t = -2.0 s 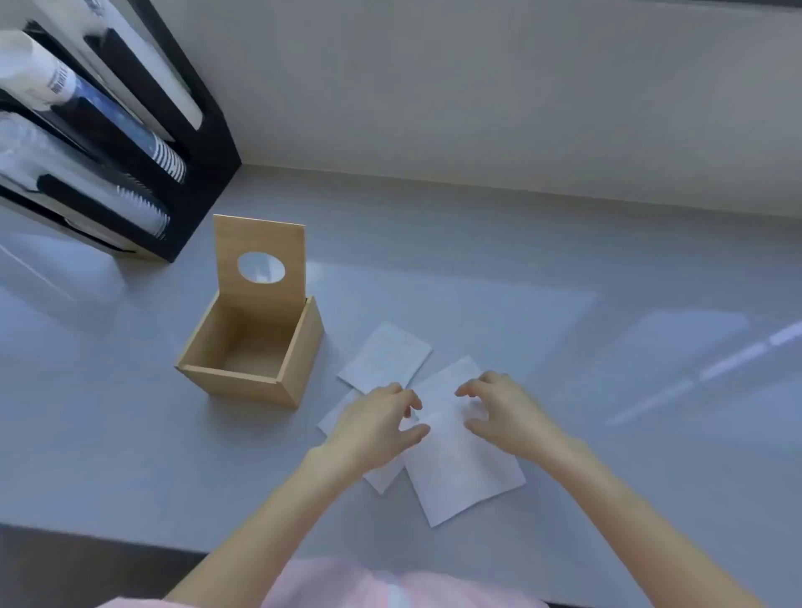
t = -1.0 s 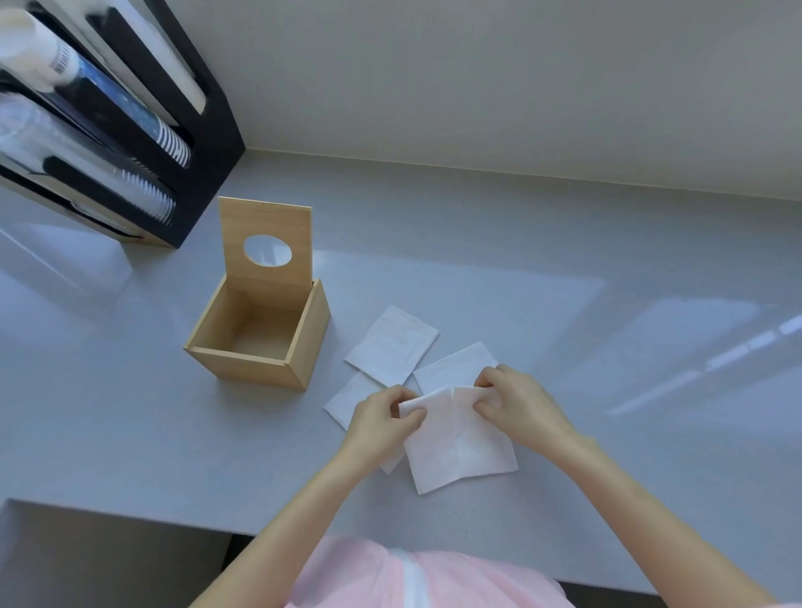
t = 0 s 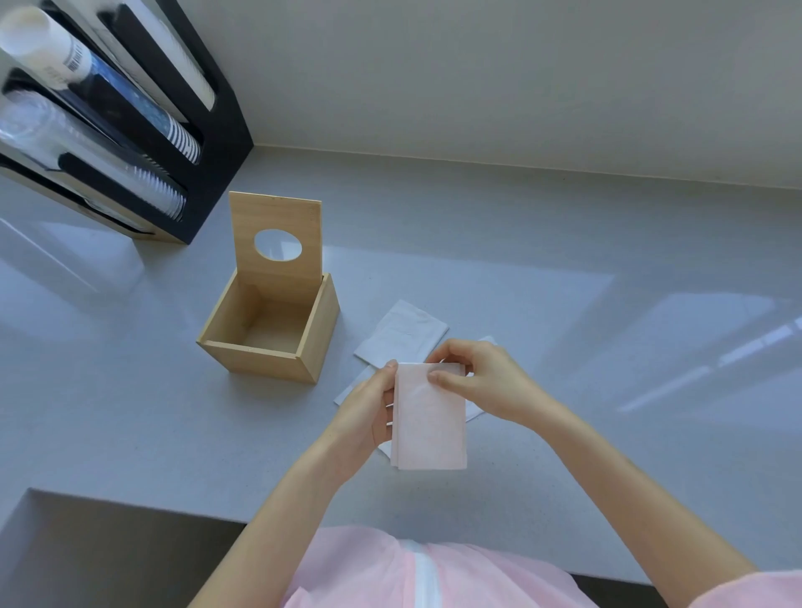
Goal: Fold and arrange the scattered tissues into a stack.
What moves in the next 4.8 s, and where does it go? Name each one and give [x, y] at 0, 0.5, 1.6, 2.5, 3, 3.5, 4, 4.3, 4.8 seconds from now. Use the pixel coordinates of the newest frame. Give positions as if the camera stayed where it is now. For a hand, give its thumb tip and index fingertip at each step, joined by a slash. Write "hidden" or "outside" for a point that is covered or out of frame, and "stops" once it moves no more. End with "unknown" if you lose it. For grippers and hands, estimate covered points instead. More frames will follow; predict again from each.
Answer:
white tissue: [430, 416] [426, 425] [405, 428] hidden hidden hidden hidden hidden hidden
white tissue: [480, 376] [480, 376] [476, 395] [424, 415] [411, 427] [371, 429] [351, 431] [358, 429] [380, 443]
white tissue: [357, 391] [357, 391] [357, 391] [357, 391] [357, 391] [357, 391] [406, 401] [426, 405] [394, 366]
left hand: [402, 361]/[439, 375] [415, 402]/[432, 385] [382, 406]/[400, 395] [390, 381]/[419, 384] [399, 409]/[415, 392] [363, 408]/[381, 388] [348, 408]/[365, 391] [352, 409]/[369, 393] [366, 401]/[386, 381]
right hand: [431, 371]/[426, 369] [434, 368]/[429, 373] [486, 365]/[477, 363] [431, 416]/[423, 393] [421, 425]/[415, 399] [427, 386]/[434, 377] [410, 396]/[416, 400] [445, 392]/[439, 384] [417, 380]/[413, 361]

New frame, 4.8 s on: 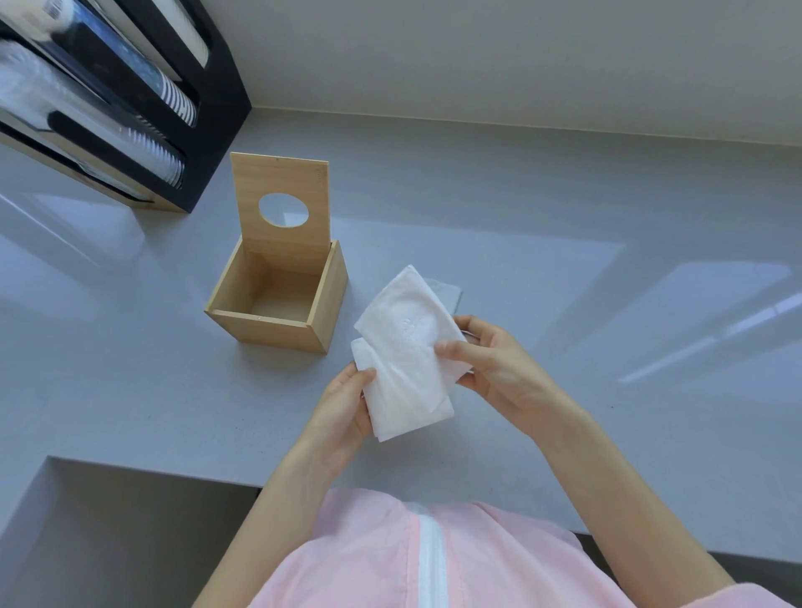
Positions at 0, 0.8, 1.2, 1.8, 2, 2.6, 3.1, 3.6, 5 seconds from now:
white tissue: [411, 332] [406, 366] [401, 378] [386, 380] [386, 381] [400, 374] hidden hidden hidden
white tissue: [442, 297] [442, 297] [442, 297] [419, 309] [413, 309] [452, 291] [411, 355] [415, 375] [276, 299]
left hand: [379, 369]/[398, 350] [370, 344]/[402, 341] [387, 366]/[399, 351] [372, 367]/[381, 353] [372, 369]/[380, 354] [377, 358]/[395, 346] [388, 349]/[412, 350] [399, 364]/[410, 350] [255, 296]/[257, 286]
right hand: [432, 347]/[428, 328] [421, 378]/[424, 365] [414, 384]/[413, 373] [430, 324]/[464, 310] [431, 325]/[455, 311] [478, 294]/[468, 288] [439, 366]/[436, 360] [444, 379]/[441, 370] [350, 310]/[355, 296]

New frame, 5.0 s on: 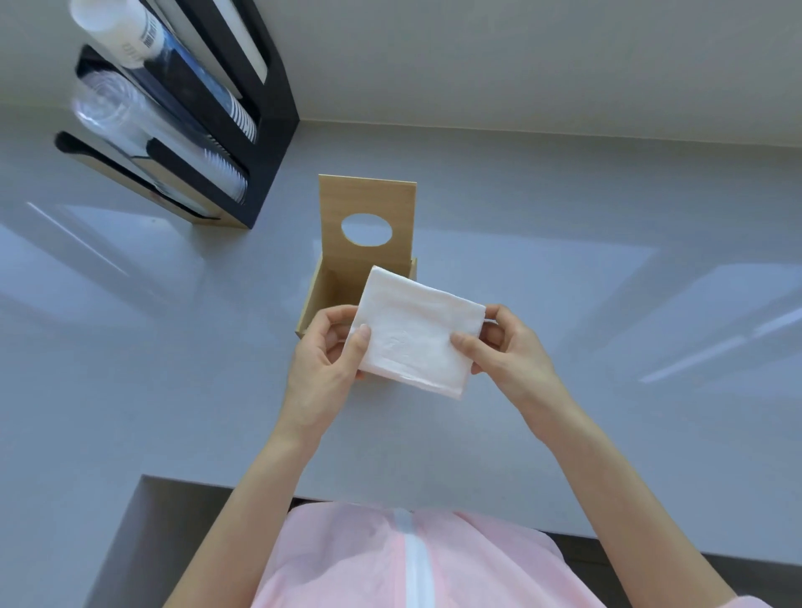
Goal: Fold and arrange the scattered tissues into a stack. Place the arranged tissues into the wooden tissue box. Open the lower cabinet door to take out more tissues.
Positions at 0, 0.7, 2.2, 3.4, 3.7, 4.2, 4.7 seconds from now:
white tissue: [417, 331] [366, 292] [369, 318] stops
left hand: [365, 321]/[369, 312] [324, 269]/[319, 275] [330, 295]/[335, 283] [321, 380]/[325, 337] [342, 450]/[329, 382] outside/[337, 539] outside/[313, 596]
right hand: [454, 333]/[457, 318] [405, 278]/[408, 268] [399, 285]/[394, 295] [368, 389]/[373, 341] [385, 463]/[398, 388] outside/[431, 542] outside/[398, 604]

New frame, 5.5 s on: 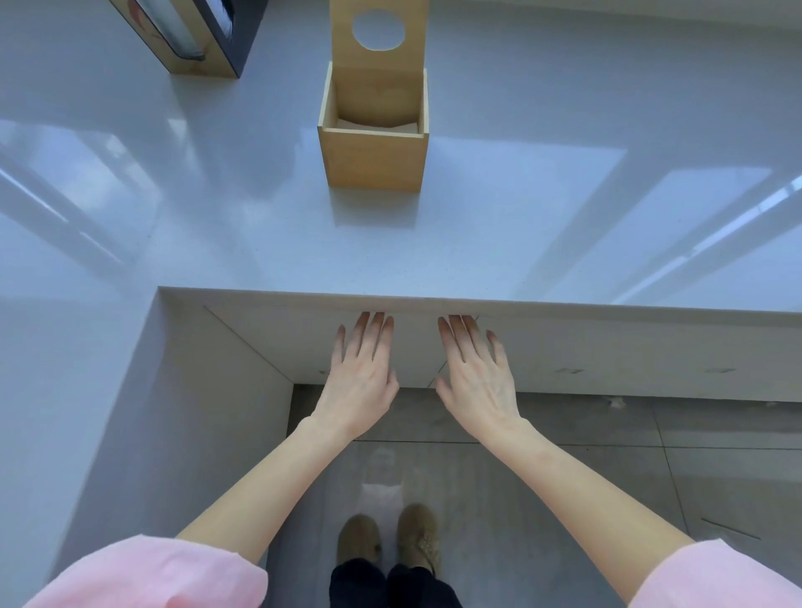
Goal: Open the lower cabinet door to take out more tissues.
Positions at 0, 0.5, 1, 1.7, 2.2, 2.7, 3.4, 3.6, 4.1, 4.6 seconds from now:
white cabinet door: [345, 345] [344, 344] [356, 361] [300, 406] [257, 439] [259, 431] [216, 416] stops
left hand: [387, 369]/[381, 328] [391, 363]/[388, 322] [390, 383]/[394, 346] [346, 472]/[334, 464] [241, 536]/[227, 484] [252, 517]/[232, 468] [349, 409]/[323, 365] [353, 387]/[328, 349] [358, 373]/[339, 335] [352, 339]/[336, 312]
right hand: [445, 386]/[448, 330] [455, 372]/[449, 322] [453, 387]/[439, 352] [369, 515]/[357, 479] outside/[238, 564] [273, 576]/[276, 519] [385, 428]/[390, 373] [391, 403]/[397, 354] [384, 379]/[389, 337] [378, 344]/[387, 319]

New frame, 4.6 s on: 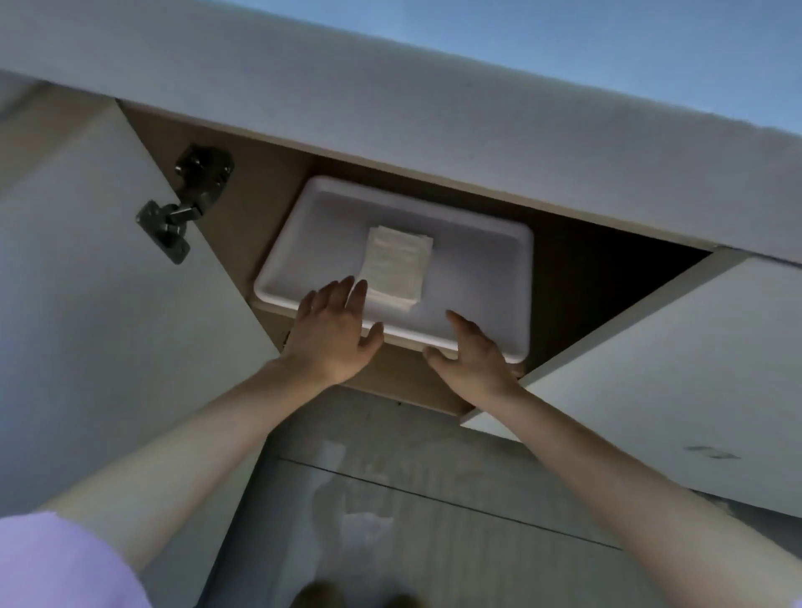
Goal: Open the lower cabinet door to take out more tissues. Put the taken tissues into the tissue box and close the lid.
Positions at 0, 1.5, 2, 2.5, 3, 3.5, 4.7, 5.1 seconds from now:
stack of white tissues: [396, 266] [373, 348] hidden hidden hidden hidden outside outside
left hand: [380, 318]/[363, 269] [365, 329]/[361, 319] [252, 501]/[304, 401] unknown
right hand: [422, 336]/[442, 301] [397, 359]/[391, 343] [453, 592]/[388, 491] unknown

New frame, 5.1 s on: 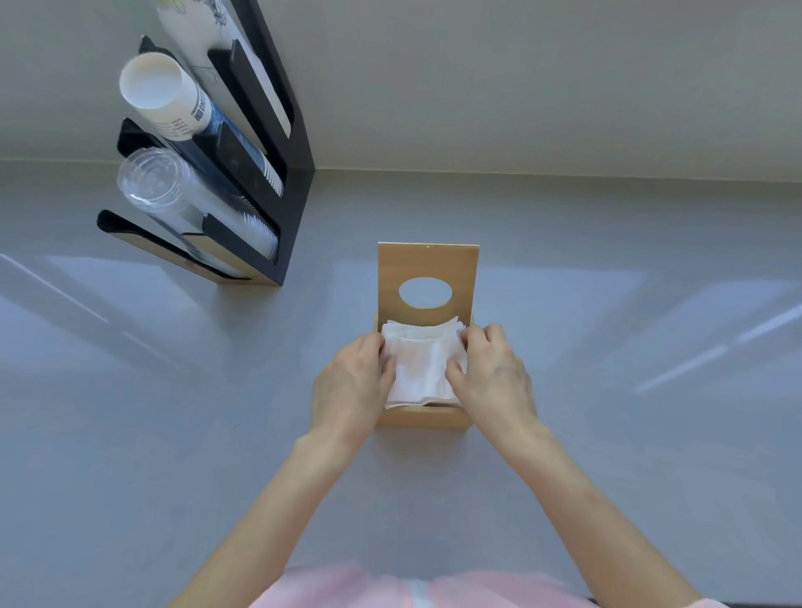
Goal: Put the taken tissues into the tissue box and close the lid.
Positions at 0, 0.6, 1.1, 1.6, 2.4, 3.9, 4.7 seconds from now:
stack of white tissues: [422, 364] [427, 375] [430, 376] [434, 382] [425, 377] [425, 377] hidden
wooden tissue box lid: [426, 286] [426, 286] [426, 286] [426, 286] [426, 286] [419, 327] [418, 332]
left hand: [387, 345]/[376, 358] [373, 372]/[387, 356] [384, 372]/[387, 372] [408, 369]/[405, 365] [393, 320]/[404, 303] [389, 360]/[394, 348] [387, 372]/[392, 360]
right hand: [460, 346]/[465, 328] [473, 436]/[460, 402] [474, 402]/[468, 388] [450, 359]/[457, 371] [466, 316]/[445, 310] [455, 362]/[440, 347] [455, 377]/[438, 360]

